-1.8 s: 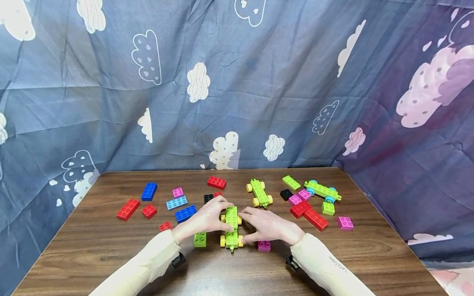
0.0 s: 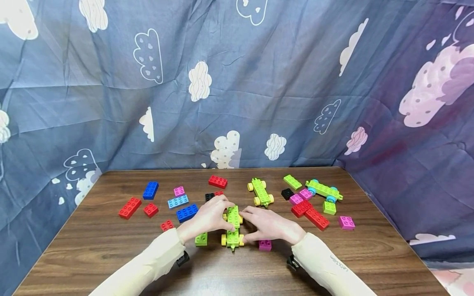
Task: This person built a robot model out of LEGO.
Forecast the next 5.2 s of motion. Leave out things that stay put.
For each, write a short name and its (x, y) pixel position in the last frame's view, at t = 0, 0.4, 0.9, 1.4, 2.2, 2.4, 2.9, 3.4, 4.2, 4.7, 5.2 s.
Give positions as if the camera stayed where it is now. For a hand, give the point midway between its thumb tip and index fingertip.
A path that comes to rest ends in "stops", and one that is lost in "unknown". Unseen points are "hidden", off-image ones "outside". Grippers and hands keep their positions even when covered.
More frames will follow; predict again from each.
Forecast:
left hand: (243, 218) (243, 218) (244, 219) (244, 219) (243, 217) (243, 217) (243, 218) (243, 218) (220, 207) (174, 200) (161, 210)

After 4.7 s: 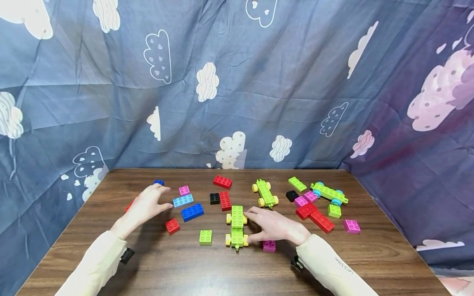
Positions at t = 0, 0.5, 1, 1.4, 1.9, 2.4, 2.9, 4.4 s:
small red square brick: (157, 207) (157, 207) (157, 207) (161, 201) (183, 200) (206, 200) (221, 201) (238, 207)
left hand: (179, 199) (166, 208) (166, 208) (170, 203) (190, 202) (212, 201) (229, 202) (245, 208)

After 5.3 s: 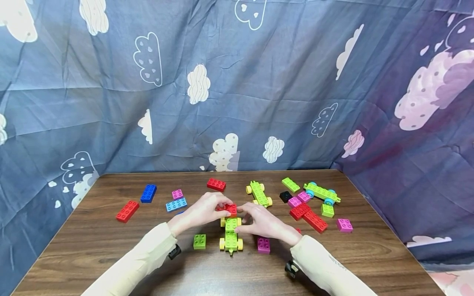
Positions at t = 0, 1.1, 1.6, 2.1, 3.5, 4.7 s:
right hand: (243, 221) (242, 221) (242, 221) (242, 221) (243, 220) (268, 201)

